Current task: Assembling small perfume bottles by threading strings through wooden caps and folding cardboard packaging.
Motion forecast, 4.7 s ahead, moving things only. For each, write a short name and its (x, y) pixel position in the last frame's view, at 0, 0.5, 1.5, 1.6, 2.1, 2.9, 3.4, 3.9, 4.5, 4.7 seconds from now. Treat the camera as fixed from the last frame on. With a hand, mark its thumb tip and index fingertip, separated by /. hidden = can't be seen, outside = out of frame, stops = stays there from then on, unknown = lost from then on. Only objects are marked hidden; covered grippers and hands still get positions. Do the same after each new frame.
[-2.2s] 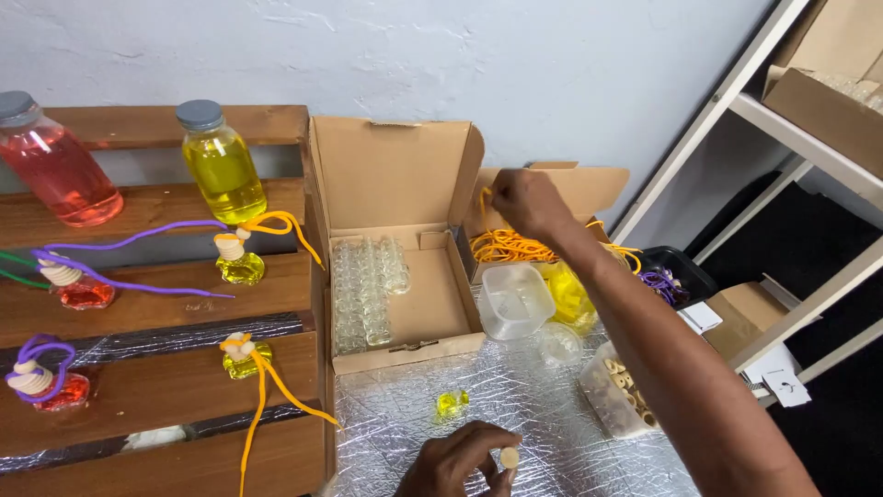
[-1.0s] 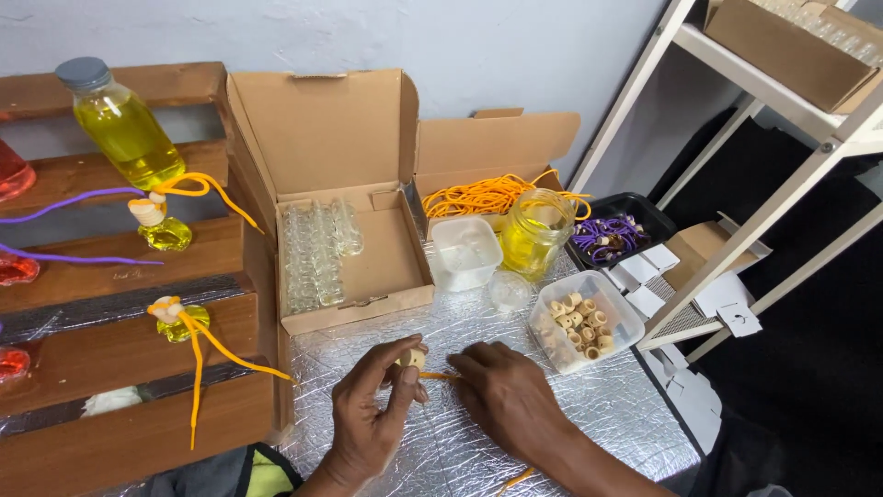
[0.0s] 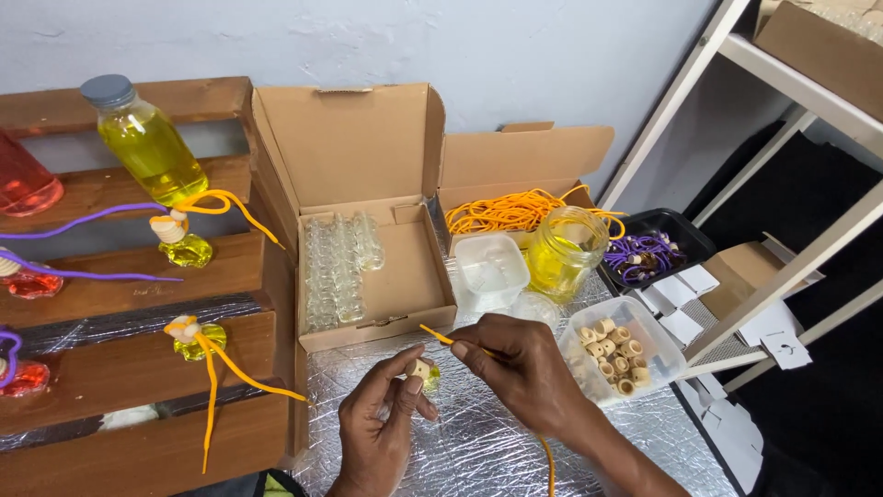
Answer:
orange string: (524, 414) (517, 397) (516, 407) (516, 408) (513, 410) (511, 406) (507, 416) (517, 404) (515, 414) (514, 415)
left hand: (417, 379)/(420, 350) (414, 376)/(417, 346) (425, 382)/(426, 349) (426, 381)/(427, 349) (436, 385)/(427, 361) (440, 390)/(434, 372) (435, 390)/(433, 371) (438, 389)/(434, 363) (441, 396)/(427, 357) (445, 400)/(434, 369)
right hand: (454, 347)/(445, 350) (459, 359)/(447, 343) (455, 366)/(449, 360) (456, 365)/(450, 360) (450, 372)/(440, 369) (459, 385)/(448, 390) (453, 380)/(449, 387) (466, 372)/(468, 384) (460, 380)/(458, 387) (458, 381)/(454, 384)

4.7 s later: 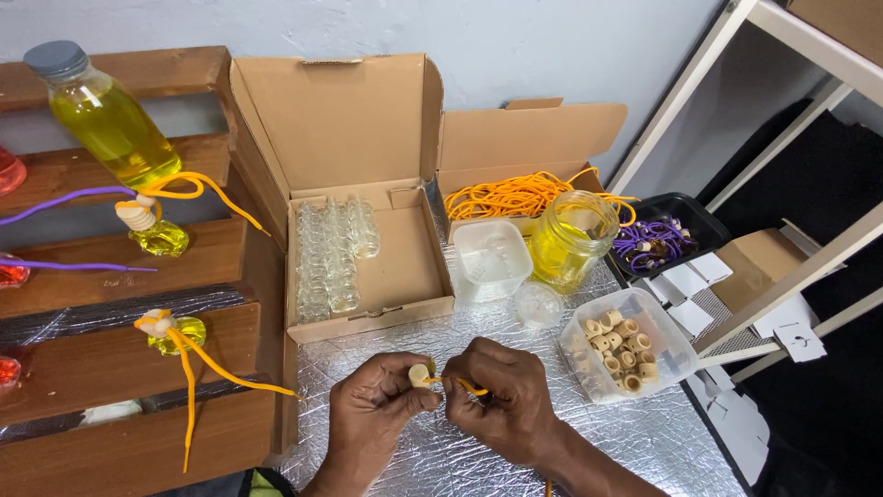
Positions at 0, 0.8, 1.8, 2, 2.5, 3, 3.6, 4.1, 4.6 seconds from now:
wooden bottle cap: (419, 376) (416, 375) (431, 369) (429, 366) (425, 363) (430, 367) (430, 364) (432, 374) (470, 341)
orange string: (510, 418) (509, 418) (510, 410) (509, 408) (522, 420) (526, 423) (515, 405) (510, 410) (512, 370)
left hand: (438, 397)/(428, 364) (439, 397)/(422, 366) (434, 390)/(431, 353) (430, 383)/(429, 348) (425, 377)/(415, 342) (431, 386)/(420, 361) (422, 378)/(418, 358) (418, 374)/(424, 375) (396, 365)/(396, 363)
right hand: (451, 380)/(446, 384) (449, 379)/(446, 384) (452, 372)/(449, 380) (456, 368)/(444, 377) (441, 363)/(432, 354) (445, 368)/(431, 350) (439, 374)/(422, 352) (438, 383)/(422, 368) (466, 344)/(467, 354)

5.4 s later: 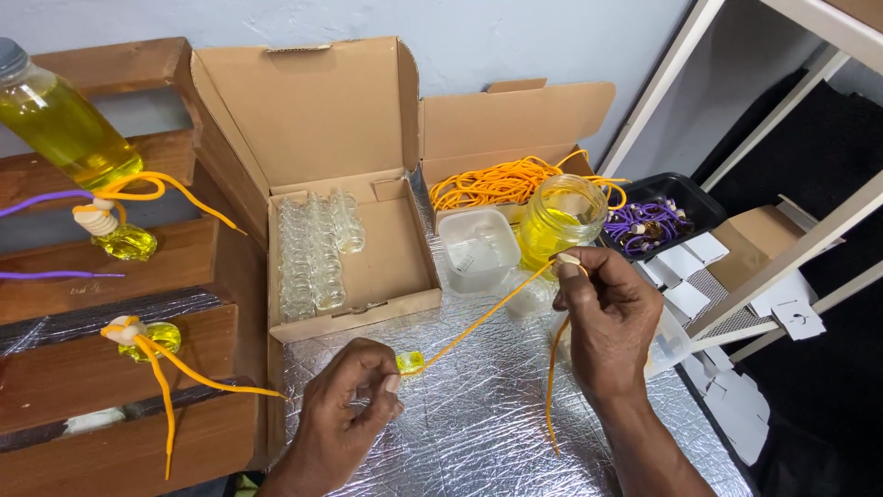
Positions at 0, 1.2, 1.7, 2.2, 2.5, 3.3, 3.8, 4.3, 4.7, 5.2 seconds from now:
wooden bottle cap: (567, 260) (464, 331) (463, 333) (444, 349) (456, 326) (478, 298) (491, 286) (495, 281) (503, 276) (487, 285)
orange string: (550, 264) (459, 336) (459, 337) (443, 353) (456, 330) (473, 300) (484, 289) (489, 283) (495, 280) (482, 292)
left hand: (393, 381)/(394, 383) (448, 407)/(462, 423) (459, 413)/(472, 391) (468, 426)/(491, 456) (462, 415)/(480, 452) (470, 446)/(480, 420) (475, 436)/(477, 429) (475, 445)/(482, 441) (477, 446)/(482, 459) (489, 470)/(479, 473)
right hand: (568, 265)/(558, 262) (465, 335)/(459, 342) (462, 338)/(457, 340) (443, 357)/(441, 360) (452, 333)/(452, 334) (474, 300)/(467, 302) (485, 292)/(478, 283) (490, 286)/(484, 278) (499, 284)/(493, 272) (485, 295)/(474, 279)

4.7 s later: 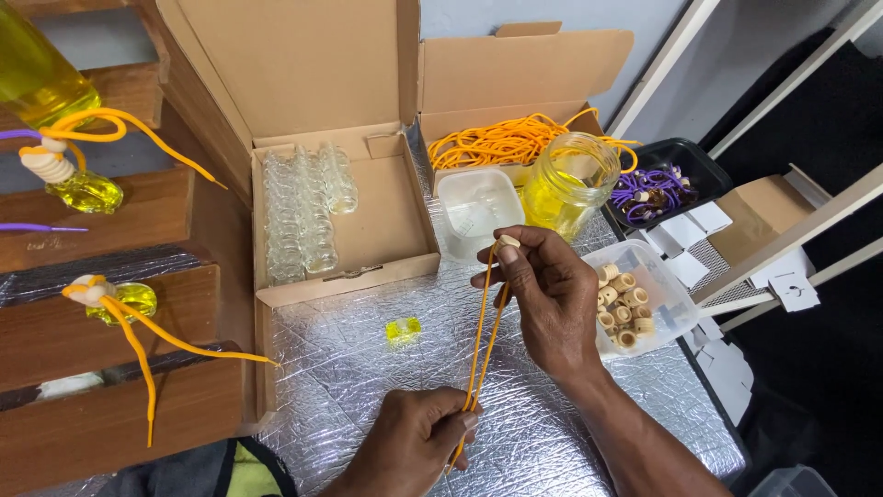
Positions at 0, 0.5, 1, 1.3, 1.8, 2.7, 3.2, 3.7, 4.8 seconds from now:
wooden bottle cap: (509, 242) (491, 251) (438, 309) (430, 302) (414, 326) (415, 331) (412, 335) hidden (418, 326)
orange string: (499, 246) (484, 258) (430, 314) (421, 307) (408, 328) (426, 324) (401, 345) (400, 336) (420, 347)
left hand: (474, 415)/(479, 428) (485, 438)/(475, 441) (386, 349)/(383, 299) (411, 349)/(401, 311) (418, 350)/(409, 320) (383, 356)/(414, 304) (385, 372)/(397, 290) (418, 351)/(411, 336) (419, 351)/(408, 327)
right hand: (505, 250)/(498, 236) (490, 261)/(478, 244) (435, 325)/(428, 308) (427, 311)/(414, 282) (414, 331)/(400, 319) (484, 316)/(464, 295) (437, 352)/(403, 311) (405, 344)/(428, 344) (480, 420)/(468, 424)

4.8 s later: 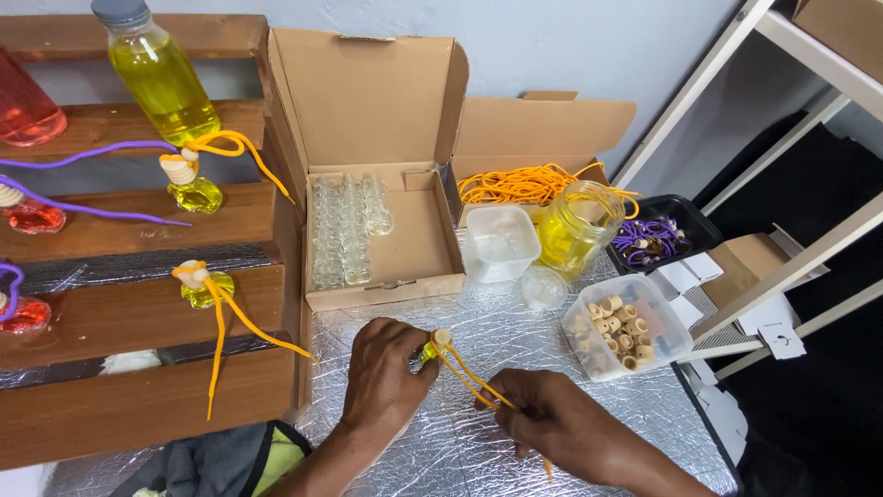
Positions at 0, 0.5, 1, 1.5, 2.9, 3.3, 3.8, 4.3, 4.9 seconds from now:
wooden bottle cap: (441, 338) (438, 353) (433, 360) (413, 334) (412, 326) stops
orange string: (450, 351) (456, 345) (460, 351) (441, 341) (427, 328) stops
small yellow perfume bottle: (430, 351) (427, 359) (423, 362) (409, 342) (409, 334) stops
left hand: (442, 361)/(433, 338) (431, 371)/(440, 348) (429, 370)/(438, 359) (410, 355)/(410, 333) (460, 366)/(473, 355) (454, 354)/(455, 356) (452, 353)/(453, 354) (449, 351)/(453, 346) (445, 356)/(455, 346)
right hand: (500, 419)/(490, 422) (515, 293)/(548, 316) (534, 327)/(569, 351) (514, 394)/(535, 409) (479, 359)/(474, 366) (499, 334)/(491, 337) (498, 327)/(503, 334) (439, 433)/(448, 430) (481, 351)/(476, 328)

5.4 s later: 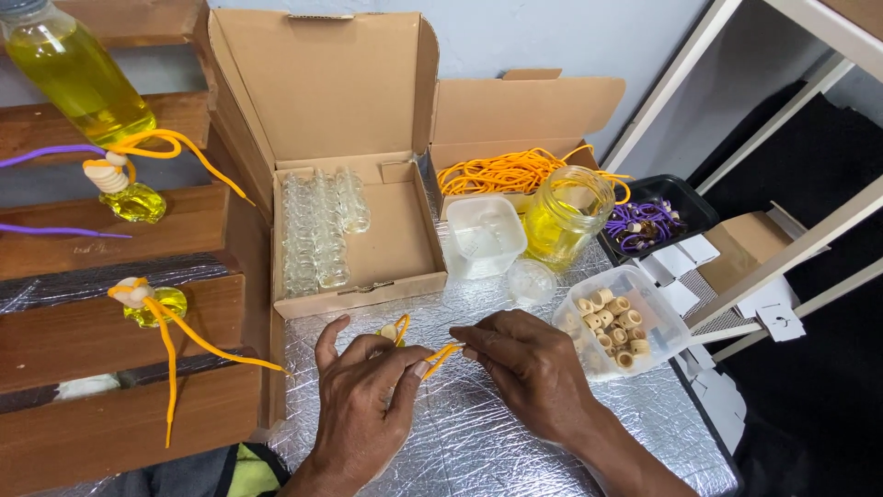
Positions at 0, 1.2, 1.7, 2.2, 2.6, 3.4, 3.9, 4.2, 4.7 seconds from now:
small wooden bead: hidden hidden hidden hidden hidden hidden hidden (477, 343) (462, 354)
left hand: (419, 364)/(433, 357) (436, 366)/(439, 358) (434, 367)/(437, 368) (435, 368)/(438, 366) (435, 369)/(440, 369) (443, 379)/(446, 367) (445, 378)/(448, 373) (441, 375)/(443, 374) (431, 366)/(434, 370)
right hand: (466, 351)/(452, 329) (459, 356)/(443, 350) (607, 340)/(601, 349) (603, 344)/(626, 356) (608, 354)/(603, 366) (597, 324)/(600, 338) (607, 341)/(634, 359) (479, 356)/(471, 343) (466, 361)/(457, 351)

